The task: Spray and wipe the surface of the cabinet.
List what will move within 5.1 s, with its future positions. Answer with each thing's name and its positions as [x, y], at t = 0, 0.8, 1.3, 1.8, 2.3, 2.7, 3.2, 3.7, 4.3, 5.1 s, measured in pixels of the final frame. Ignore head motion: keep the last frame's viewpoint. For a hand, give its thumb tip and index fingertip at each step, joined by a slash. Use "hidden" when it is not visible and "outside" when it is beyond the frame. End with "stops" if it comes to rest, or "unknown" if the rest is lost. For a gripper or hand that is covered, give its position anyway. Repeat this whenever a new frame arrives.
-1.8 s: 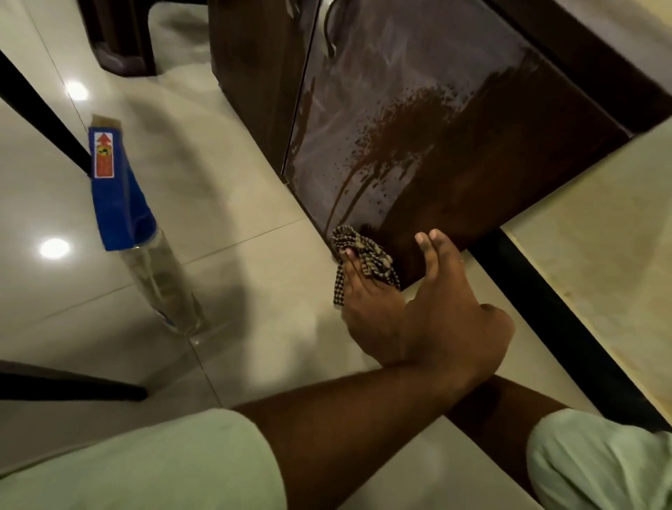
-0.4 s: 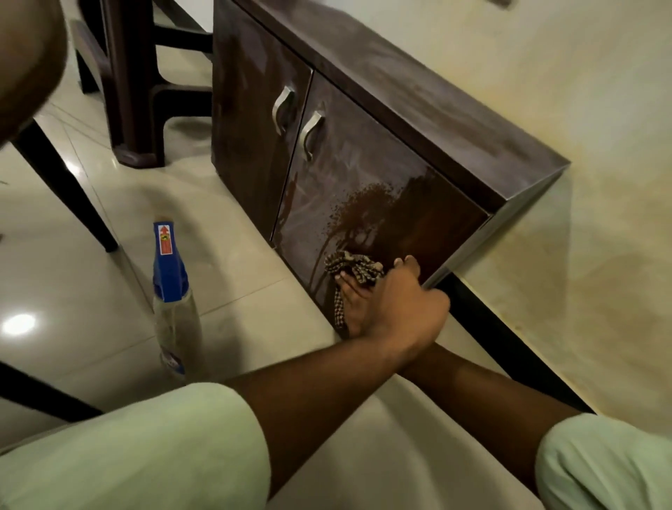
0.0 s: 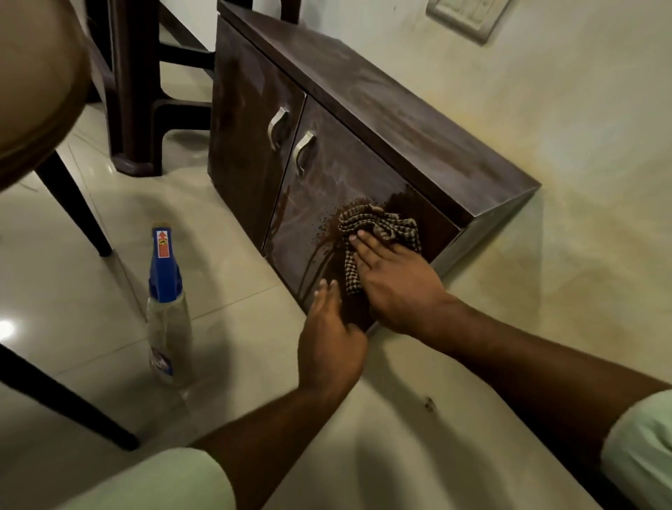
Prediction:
checkered cloth: [376, 229] [384, 209] [370, 224] [370, 222] [358, 218] [368, 173] [368, 167] [377, 168] [360, 163] [332, 140]
left hand: [348, 322]/[334, 273] [403, 319]/[387, 275] [389, 300]/[374, 293] [384, 301]/[375, 294] [383, 300]/[372, 298] [396, 291]/[370, 282] [392, 296]/[365, 279] [393, 277]/[358, 273] [396, 252]/[373, 256] [415, 256]/[367, 250]
right hand: [361, 282]/[351, 244] [367, 260]/[353, 221] [356, 282]/[348, 238] [360, 273]/[348, 240] [346, 263]/[339, 232] [353, 242]/[346, 187] [355, 225]/[340, 182] [364, 229]/[347, 185] [350, 228]/[333, 181] [325, 194]/[307, 158]

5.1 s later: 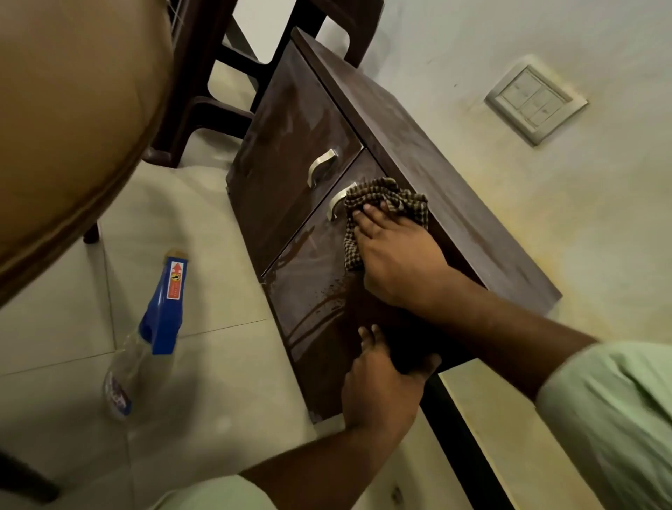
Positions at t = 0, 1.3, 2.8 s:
checkered cloth: [382, 203] [374, 261] [347, 300]
left hand: [441, 353]/[383, 321] [426, 362]/[391, 354] [426, 386]/[394, 383]
right hand: [360, 257]/[349, 211] [356, 320]/[345, 282] [342, 358]/[334, 327]

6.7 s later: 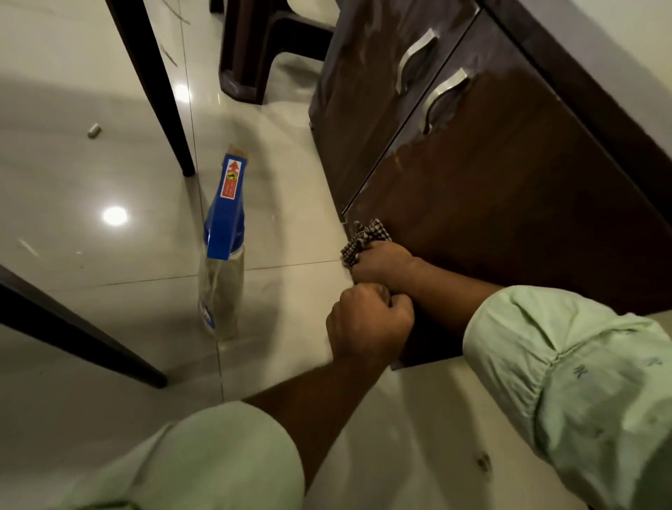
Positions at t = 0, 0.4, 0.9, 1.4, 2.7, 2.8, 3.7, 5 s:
checkered cloth: [363, 239] [377, 214] [397, 179] [422, 135] [491, 68] [482, 27] [452, 106] [423, 93]
left hand: [398, 297]/[387, 318] [440, 218]/[432, 213] [439, 192]/[428, 221] [356, 218]/[352, 213] [439, 198]/[443, 197] [435, 200]/[440, 197] [435, 221]/[435, 218] [430, 192]/[439, 204]

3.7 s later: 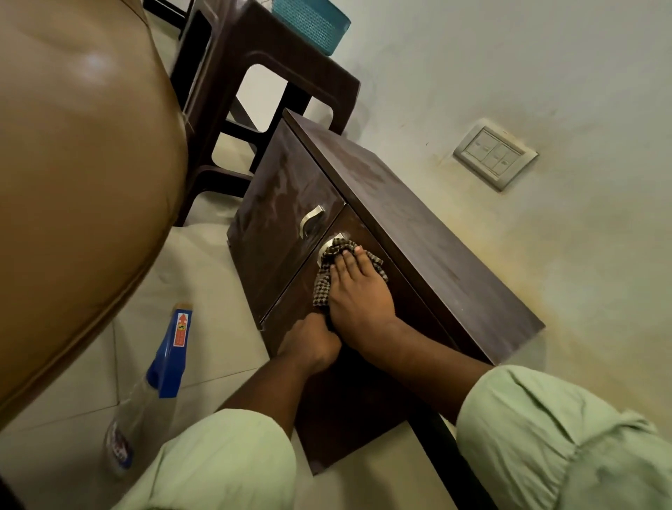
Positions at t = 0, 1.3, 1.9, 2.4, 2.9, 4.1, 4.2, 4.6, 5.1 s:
checkered cloth: [336, 259] [317, 253] [342, 228] [317, 263] [357, 231] [324, 252] [344, 238] [321, 275] [295, 317]
left hand: [335, 335]/[335, 330] [328, 314]/[335, 322] [338, 317]/[340, 323] [329, 315]/[331, 322] [357, 329]/[354, 329] unknown
right hand: [326, 295]/[331, 256] [314, 238]/[330, 243] [313, 233]/[328, 237] [295, 241]/[311, 245] [336, 269]/[340, 232] [296, 292]/[310, 281] [305, 265]/[319, 239] unknown

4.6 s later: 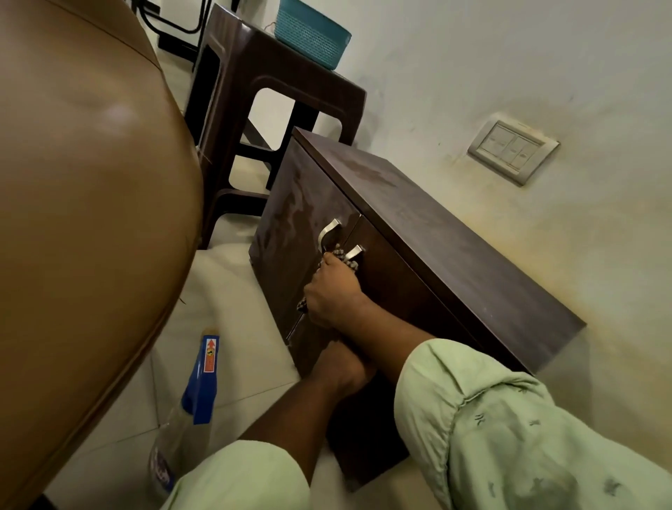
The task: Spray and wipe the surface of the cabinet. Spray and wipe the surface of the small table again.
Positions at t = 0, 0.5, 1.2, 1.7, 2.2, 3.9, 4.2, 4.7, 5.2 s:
checkered cloth: [342, 289] [319, 332] [324, 347] [303, 389] [288, 388] [574, 257] [583, 253] [560, 248] [509, 212]
clear spray bottle with blue head: [192, 408] [192, 408] [192, 408] [192, 408] [192, 408] [569, 125] [558, 133] [507, 114] [444, 102]

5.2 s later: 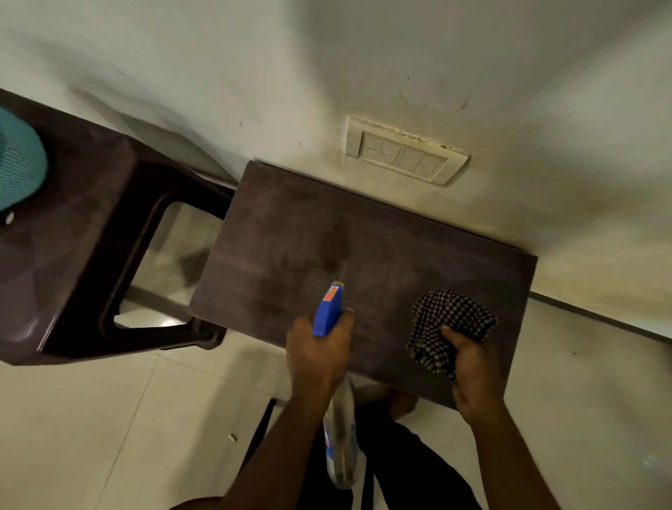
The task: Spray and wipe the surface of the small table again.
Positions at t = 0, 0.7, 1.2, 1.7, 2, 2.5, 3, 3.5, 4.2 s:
checkered cloth: [446, 327] [512, 390] [465, 390] [351, 335] [250, 308] [55, 262] outside outside outside
clear spray bottle with blue head: [328, 328] [446, 391] [382, 388] [224, 361] [25, 351] outside outside hidden outside
left hand: [347, 308]/[339, 318] [480, 395]/[462, 394] [415, 368]/[403, 376] [273, 329]/[251, 311] [107, 294]/[43, 270] outside outside unknown
right hand: [445, 326]/[453, 313] [511, 393]/[515, 379] [460, 392]/[470, 378] [352, 340]/[357, 320] [251, 315]/[255, 287] [40, 270]/[63, 244] outside outside outside/[18, 218]

